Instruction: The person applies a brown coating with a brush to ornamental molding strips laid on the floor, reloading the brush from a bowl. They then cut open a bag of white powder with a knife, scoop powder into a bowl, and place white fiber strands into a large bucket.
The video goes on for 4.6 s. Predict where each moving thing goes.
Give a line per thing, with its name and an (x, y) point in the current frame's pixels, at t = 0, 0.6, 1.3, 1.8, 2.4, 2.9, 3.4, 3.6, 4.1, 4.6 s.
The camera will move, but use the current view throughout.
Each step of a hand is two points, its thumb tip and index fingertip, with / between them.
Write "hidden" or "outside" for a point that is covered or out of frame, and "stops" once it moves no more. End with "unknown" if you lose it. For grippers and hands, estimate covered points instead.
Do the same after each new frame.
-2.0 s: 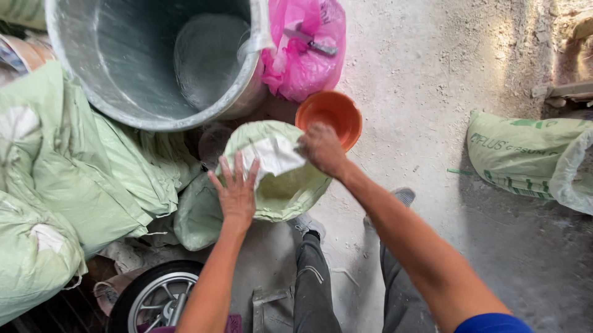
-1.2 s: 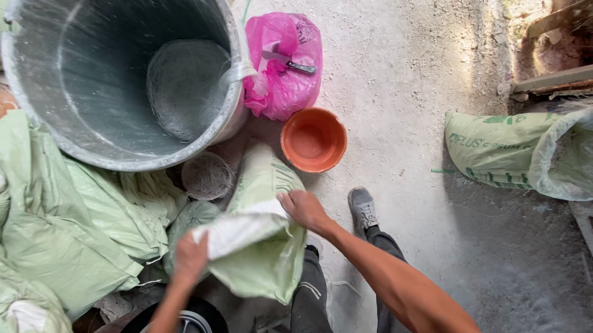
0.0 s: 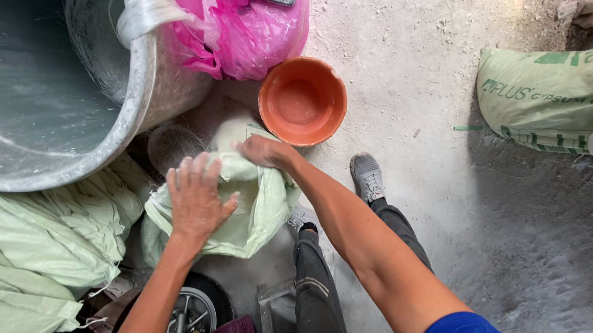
open green sack of white powder: (236, 194) (248, 188) (249, 187) (251, 187) (250, 181) (236, 175) (243, 172) (244, 164) (252, 172) (255, 168)
left hand: (227, 183)/(213, 150) (209, 141)/(200, 132) (229, 240)/(238, 215) (232, 235)/(224, 231) (241, 230)/(218, 235) (186, 181)/(195, 164) (204, 171)/(179, 166) (245, 143)/(224, 133) (225, 172)/(167, 183) (229, 207)/(239, 187)
right hand: (217, 142)/(236, 157) (309, 230)/(310, 212) (292, 215)/(297, 211) (287, 199)/(270, 194) (284, 185)/(270, 176) (246, 176)/(260, 144) (277, 110)/(298, 100) (280, 138)/(279, 139) (310, 181)/(325, 170) (310, 174)/(298, 178)

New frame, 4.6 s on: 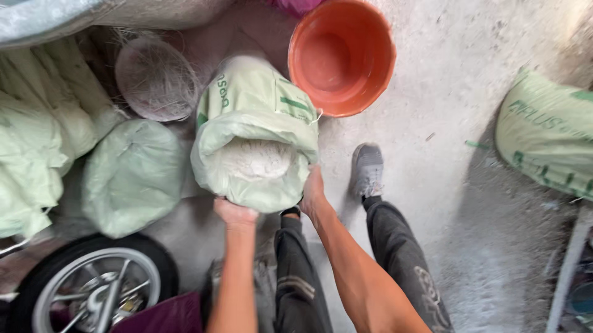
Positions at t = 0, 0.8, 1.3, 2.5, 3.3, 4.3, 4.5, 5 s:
open green sack of white powder: (255, 139) (246, 122) (259, 127) (239, 113) (237, 121) (241, 127) (244, 127) (246, 125)
left hand: (215, 178)/(231, 156) (188, 82)/(197, 105) (227, 40)/(215, 75) (228, 152)/(220, 143) (249, 163)/(241, 154) (242, 162)/(236, 148) (248, 164)/(237, 149) (256, 168)/(241, 155)
right hand: (314, 162)/(297, 163) (320, 46)/(330, 69) (327, 136)/(303, 146) (260, 136)/(270, 120) (238, 103)/(230, 88) (247, 58)/(231, 85) (302, 0)/(274, 23) outside/(308, 1)

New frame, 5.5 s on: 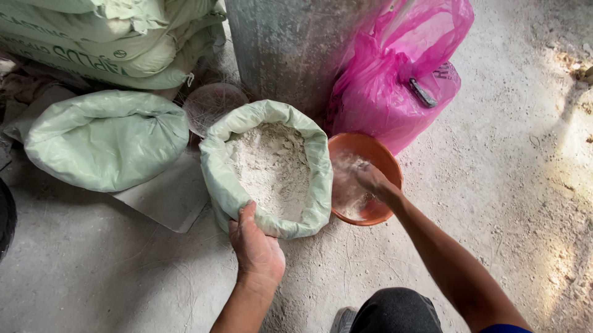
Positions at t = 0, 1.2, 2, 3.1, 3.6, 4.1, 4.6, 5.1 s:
left hand: (248, 204)/(245, 199) (243, 200)/(238, 194) (246, 193)/(240, 187) (245, 190)/(240, 184) (235, 176)/(227, 176) (230, 184)/(231, 180) (232, 180)/(230, 172) (217, 163)/(184, 170)
right hand: (348, 161)/(356, 163) (247, 202)/(249, 206) (308, 138)/(280, 148) (356, 168)/(351, 175) (262, 142)/(277, 151) (260, 194)/(269, 192) (267, 162)/(253, 176) (323, 152)/(316, 154)

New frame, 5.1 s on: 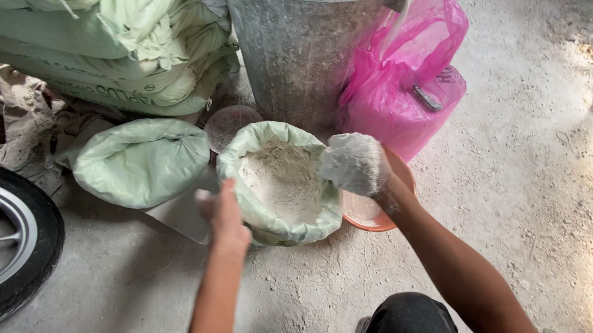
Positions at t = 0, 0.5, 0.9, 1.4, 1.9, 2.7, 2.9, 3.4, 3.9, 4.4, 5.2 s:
left hand: (232, 178)/(203, 186) (257, 154)/(235, 127) (237, 137)/(221, 136) (279, 212)/(234, 206) (282, 212)/(246, 202) (272, 207)/(237, 202) (271, 209)/(236, 204) (271, 211)/(235, 206) (272, 212)/(236, 207) (270, 215)/(235, 209) (278, 231)/(245, 227)
right hand: (331, 163)/(325, 164) (353, 199)/(352, 190) (366, 174)/(368, 172) (280, 174)/(279, 162) (288, 211)/(295, 201) (334, 139)/(312, 151) (372, 135)/(349, 141) (370, 168)/(359, 175) (366, 181)/(372, 178) (383, 178)/(391, 181) (370, 177)/(377, 181)

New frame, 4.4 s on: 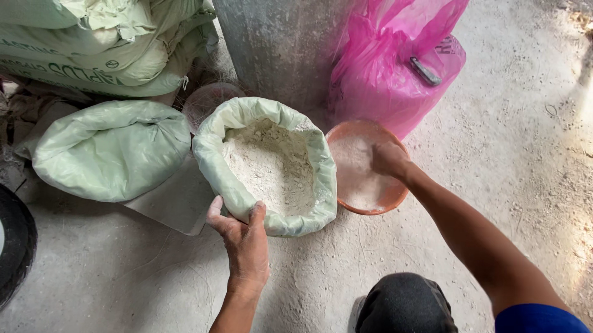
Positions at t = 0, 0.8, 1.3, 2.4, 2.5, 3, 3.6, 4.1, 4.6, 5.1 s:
open green sack of white powder: (266, 167) (263, 165) (272, 174) (253, 174) stops
clump of loose white fibers: hidden hidden hidden (284, 28) (284, 28) (284, 28) (284, 28) (284, 28) (284, 28) (270, 33)
left hand: (260, 204)/(221, 198) (270, 220)/(234, 216) (271, 224)/(236, 241) outside unknown
right hand: (375, 156)/(383, 159) (362, 156)/(369, 160) (318, 171)/(326, 167) outside outside outside outside outside outside (303, 28)/(293, 34)

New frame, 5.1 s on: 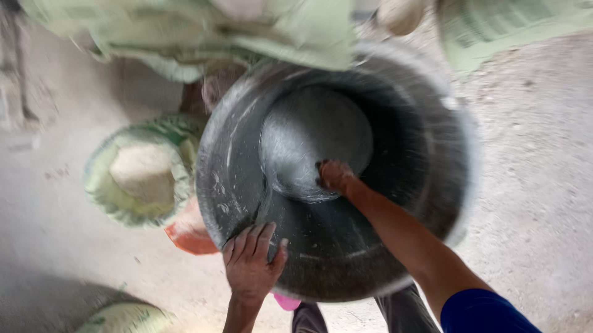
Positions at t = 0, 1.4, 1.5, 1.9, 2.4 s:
long white fiber bundle: (266, 203) (279, 174) (264, 175) (251, 209) (243, 262)
clump of loose white fibers: (313, 148) (346, 135) (350, 147) (357, 173) (341, 171)
left hand: (279, 241)/(267, 224) (271, 251)/(271, 215) (260, 260)/(260, 228) (227, 259)/(198, 233) (213, 310)/(221, 299)
right hand: (314, 181)/(319, 168) (357, 143)/(365, 102) (364, 158)/(364, 106) (360, 179)/(360, 123) (335, 176)/(350, 122)

